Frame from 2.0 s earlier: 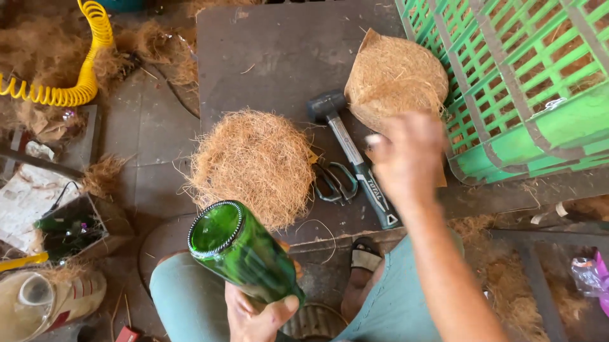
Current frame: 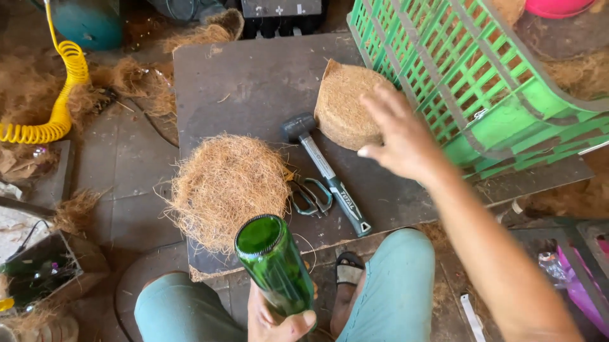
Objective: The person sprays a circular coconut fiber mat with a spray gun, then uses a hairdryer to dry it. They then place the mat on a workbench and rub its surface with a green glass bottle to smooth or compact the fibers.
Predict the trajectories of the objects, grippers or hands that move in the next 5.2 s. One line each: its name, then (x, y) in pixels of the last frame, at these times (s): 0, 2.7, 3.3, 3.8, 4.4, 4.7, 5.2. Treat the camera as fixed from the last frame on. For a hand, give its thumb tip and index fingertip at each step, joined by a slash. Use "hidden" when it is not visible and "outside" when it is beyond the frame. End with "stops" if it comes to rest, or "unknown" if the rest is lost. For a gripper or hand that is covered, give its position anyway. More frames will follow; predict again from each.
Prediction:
green glass bottle: (276, 266) (418, 261) (340, 242) (275, 229) (261, 201) (256, 179) (254, 154)
left hand: (312, 318)/(294, 267) (434, 297)/(415, 258) (367, 274)/(334, 244) (239, 318)/(232, 297) (261, 207)/(228, 167) (253, 149)/(228, 117) (230, 112)/(231, 104)
right hand: (370, 144)/(372, 92) outside (351, 293)/(360, 227) (322, 235)/(299, 202) (298, 202)/(277, 177) (271, 157)/(269, 145) (262, 116)/(277, 125)

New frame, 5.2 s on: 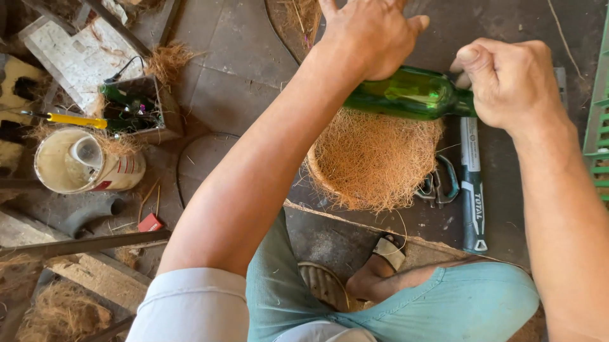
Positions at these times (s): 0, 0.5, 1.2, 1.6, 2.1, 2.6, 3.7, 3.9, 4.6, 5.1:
green glass bottle: (407, 94) (412, 91) (409, 74) (395, 143) (400, 207) (457, 135) (372, 153) (382, 114) (386, 118) (393, 100)
left hand: (426, 21)/(420, 8) outside/(428, 14) (461, 28)/(425, 1) (431, 201)/(422, 123) (413, 274)/(415, 217) (531, 103)/(510, 41) (393, 175)/(371, 104) (417, 86)/(387, 28) (430, 100)/(395, 36) (449, 68)/(406, 9)
right hand: (460, 46)/(455, 66) (472, 56)/(471, 101) (461, 36)/(461, 92) (434, 166)/(448, 129) (437, 245)/(456, 210) (504, 128)/(500, 155) (411, 180)/(416, 137) (428, 112)/(435, 123) (439, 108)/(441, 122) (449, 78)/(445, 110)

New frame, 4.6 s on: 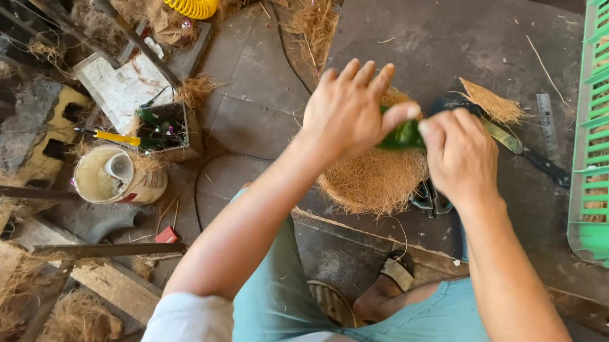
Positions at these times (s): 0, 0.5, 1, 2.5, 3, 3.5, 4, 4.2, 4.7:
green glass bottle: (385, 131) (391, 116) (370, 201) (407, 107) (409, 116) (398, 139) (416, 106) (413, 113) (416, 101)
left hand: (418, 113)/(390, 65) (432, 88)/(400, 45) (392, 274)/(383, 215) (475, 56)/(439, 24) (472, 77)/(444, 32) (455, 161)/(432, 89) (493, 75)/(465, 44) (485, 104)/(461, 60) (499, 70)/(463, 36)
right hand: (430, 123)/(434, 136) (437, 98)/(438, 126) (409, 226)/(425, 198) (450, 102)/(450, 132) (455, 105)/(454, 137) (429, 160)/(437, 145) (466, 104)/(462, 134) (455, 125)/(453, 142) (474, 93)/(473, 135)

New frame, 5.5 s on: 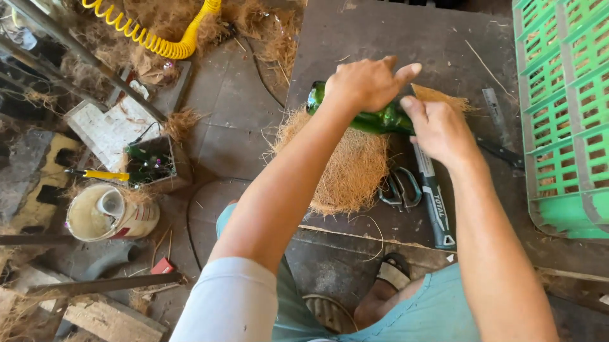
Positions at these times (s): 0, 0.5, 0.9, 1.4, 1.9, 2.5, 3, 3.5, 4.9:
green glass bottle: (365, 110) (346, 170) (407, 136) (344, 167) (330, 179) (509, 185) (491, 183) stops
left hand: (420, 65)/(393, 54) (362, 244)/(355, 188) (298, 195)/(251, 163) (294, 190)/(255, 160) (266, 192)/(246, 166) (273, 212)/(250, 176) (276, 205)/(254, 174) (307, 210)/(281, 170) (374, 182)/(361, 139)
right hand: (405, 98)/(415, 133) (383, 199)/(394, 168) (429, 182)/(436, 171) (376, 222)/(344, 198) (360, 238)/(358, 195) (499, 221)/(530, 211) (479, 217)/(518, 205) (490, 222)/(526, 207) (390, 127)/(389, 116)

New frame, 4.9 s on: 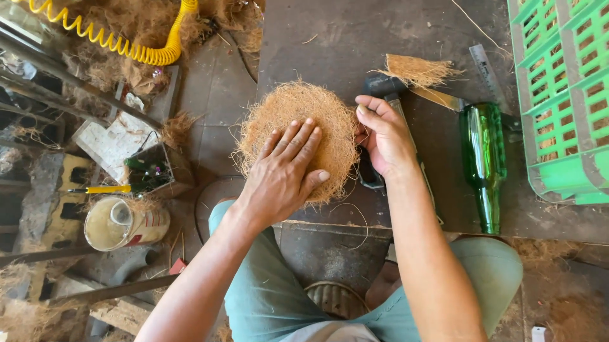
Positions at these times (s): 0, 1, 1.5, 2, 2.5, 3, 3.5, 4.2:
left hand: (332, 174)/(319, 129) (353, 163)/(347, 124) (354, 164)/(346, 124) (354, 165)/(346, 124) (352, 165)/(344, 125) (347, 164)/(342, 125) (343, 163)/(338, 124) (339, 163)/(335, 119)
right hand: (358, 110)/(359, 98) (362, 110)/(356, 103) (372, 112)/(375, 100) (385, 132)/(354, 104) (396, 114)/(353, 91) (383, 79)/(326, 72) (368, 65)/(311, 70) (330, 42)/(295, 81)

